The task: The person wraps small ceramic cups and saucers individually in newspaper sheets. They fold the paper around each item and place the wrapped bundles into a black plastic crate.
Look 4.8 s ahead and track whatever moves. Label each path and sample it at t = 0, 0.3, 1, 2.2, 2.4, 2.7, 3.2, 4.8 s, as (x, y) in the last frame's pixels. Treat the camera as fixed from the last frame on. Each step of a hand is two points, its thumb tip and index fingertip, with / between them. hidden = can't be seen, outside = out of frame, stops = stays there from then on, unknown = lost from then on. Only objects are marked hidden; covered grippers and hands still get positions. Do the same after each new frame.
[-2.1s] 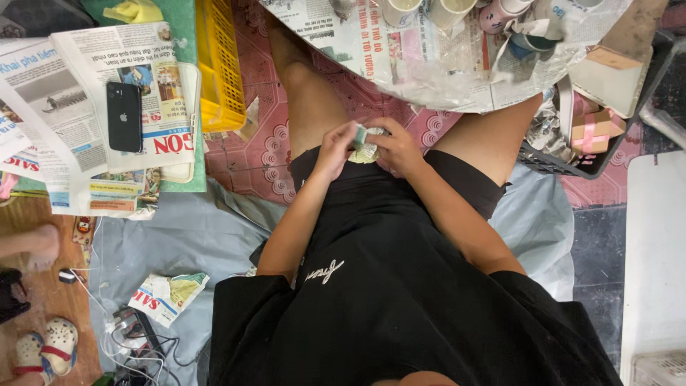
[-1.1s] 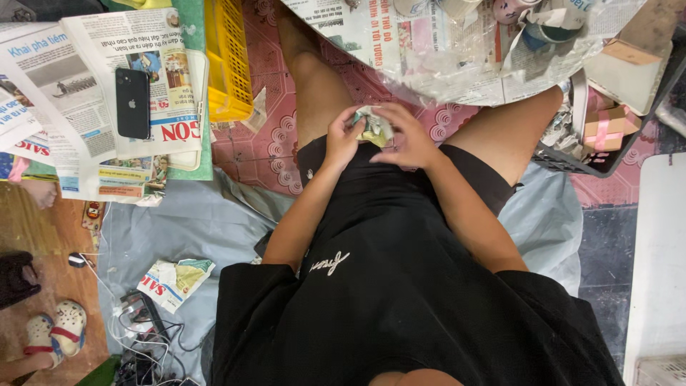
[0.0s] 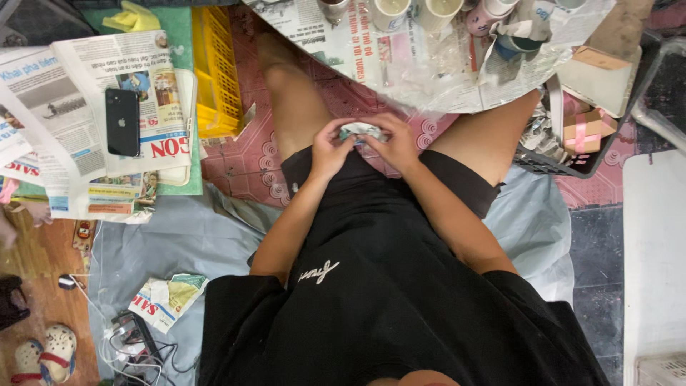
small newspaper-wrapped cup: (360, 133) (371, 118) outside hidden hidden hidden hidden hidden
left hand: (354, 137)/(352, 121) (367, 125)/(367, 105) outside outside outside outside outside outside
right hand: (361, 138)/(362, 118) (379, 126)/(380, 109) outside outside outside outside outside outside

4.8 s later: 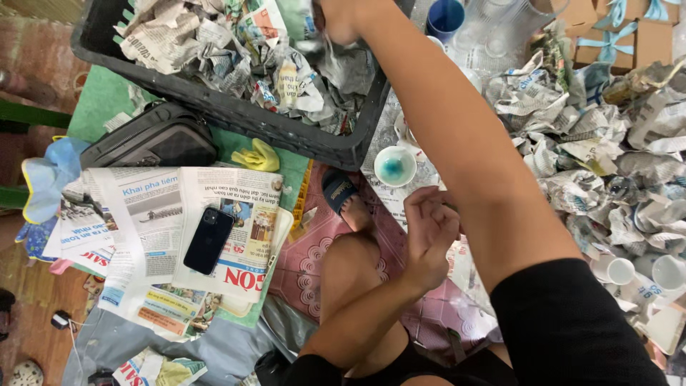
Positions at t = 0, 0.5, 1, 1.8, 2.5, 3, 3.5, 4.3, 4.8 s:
newspaper sheet with blue band and green photo: hidden hidden (497, 75) (561, 385) (521, 349) (538, 344) (469, 364) outside (407, 370)
left hand: (456, 224)/(435, 189) (460, 216)/(447, 186) (470, 234)/(476, 217) outside (532, 323)/(530, 317) outside/(563, 352) (454, 343)/(453, 336) outside (373, 360)/(362, 344)

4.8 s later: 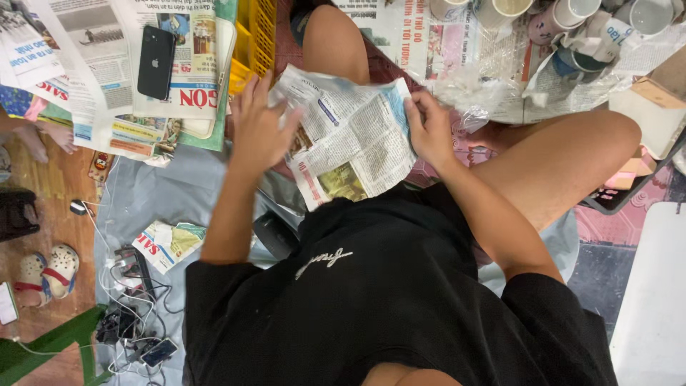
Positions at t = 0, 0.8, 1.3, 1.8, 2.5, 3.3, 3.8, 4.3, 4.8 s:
cream ceramic cup: (507, 7) (507, 7) (507, 7) outside (386, 53) (338, 117) (342, 119) (347, 133) (341, 127)
newspaper sheet with blue band and green photo: (348, 137) (342, 115) (353, 119) (342, 119) (332, 121) (321, 129) (323, 148) (334, 145) (336, 142)
left hand: (303, 116)/(291, 103) (323, 94)/(311, 59) (358, 119)/(348, 87) (367, 140)/(354, 87) (366, 152)/(355, 93) (291, 97)/(261, 62) (328, 93)/(339, 86) (346, 150)/(336, 125) (340, 130)/(329, 115)
right hand: (408, 102)/(407, 105) (406, 98)/(409, 97) (462, 57)/(457, 53) (483, 19)/(481, 18) (384, 85)/(411, 55) (349, 143)/(341, 135) (351, 144)/(347, 136) (373, 142)/(385, 116) (376, 141)/(376, 131)

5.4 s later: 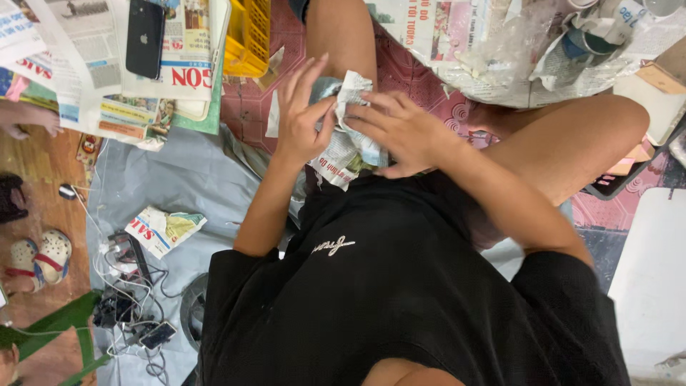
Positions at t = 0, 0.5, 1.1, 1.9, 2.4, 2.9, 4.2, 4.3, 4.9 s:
newspaper sheet with blue band and green photo: (341, 129) (333, 125) (328, 101) (352, 93) (325, 89) (359, 93) (359, 99) (360, 101) (355, 104)
left hand: (332, 108)/(335, 102) (321, 131)/(329, 120) (333, 134)/(333, 124) (355, 106)/(347, 85) (270, 95)/(271, 76) (357, 119)/(363, 100) (335, 124)/(356, 103) (341, 127)/(355, 107) (350, 109)/(347, 99)
right hand: (374, 176)/(348, 119) (368, 124)/(353, 116) (362, 125)/(354, 107) (375, 118)/(380, 105) (361, 123)/(355, 105) (366, 123)/(359, 100) (371, 121)/(366, 107) (373, 124)/(365, 111) (359, 129)/(355, 111)

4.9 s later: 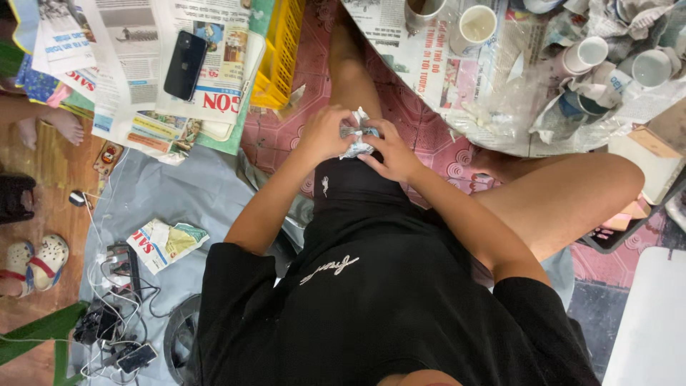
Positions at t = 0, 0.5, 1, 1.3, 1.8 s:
newspaper sheet with blue band and green photo: (359, 133) (358, 121) (533, 25) (531, 20) (532, 13)
left hand: (355, 137)/(353, 128) (366, 125)/(364, 109) (496, 63)/(513, 50) (491, 49)/(509, 20) (486, 39)/(507, 2)
right hand: (361, 155)/(359, 139) (374, 145)/(372, 129) (529, 49)/(540, 33) (520, 42)/(528, 35) (546, 29)/(549, 22)

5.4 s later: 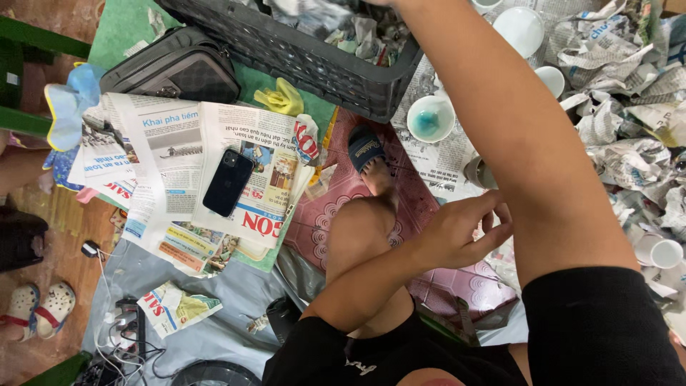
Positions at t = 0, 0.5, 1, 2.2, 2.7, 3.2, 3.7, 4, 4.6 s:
newspaper sheet with blue borders: hidden hidden (535, 75) (580, 307) (567, 263) (564, 270) (522, 271) (470, 327) (420, 376)
left hand: (510, 232)/(514, 208) (504, 214)/(506, 182) (484, 171)/(489, 141) (534, 229)/(553, 234) (566, 292)/(559, 282) (549, 257)/(529, 249) (521, 246)/(513, 242) (480, 348)/(466, 341) outside

